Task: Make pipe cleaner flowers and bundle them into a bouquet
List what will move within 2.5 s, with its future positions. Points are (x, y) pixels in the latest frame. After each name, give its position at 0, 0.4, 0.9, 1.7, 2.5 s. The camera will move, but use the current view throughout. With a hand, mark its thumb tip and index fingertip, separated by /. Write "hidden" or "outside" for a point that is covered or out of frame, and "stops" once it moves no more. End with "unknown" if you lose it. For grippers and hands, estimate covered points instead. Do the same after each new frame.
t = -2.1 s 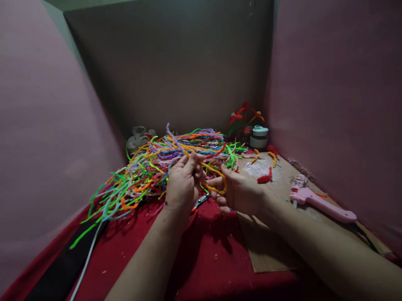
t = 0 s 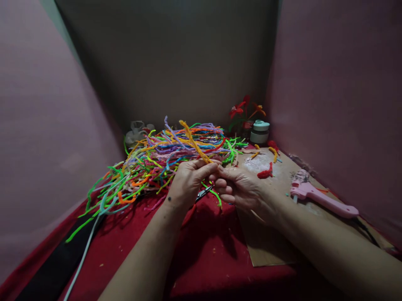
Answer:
orange pipe cleaner: (199, 150) (199, 151) (197, 150) (202, 152) (209, 158)
right hand: (215, 168)/(214, 173) (214, 169)/(216, 177) (213, 172)/(214, 181) (212, 177)/(219, 183) (214, 175)/(219, 182)

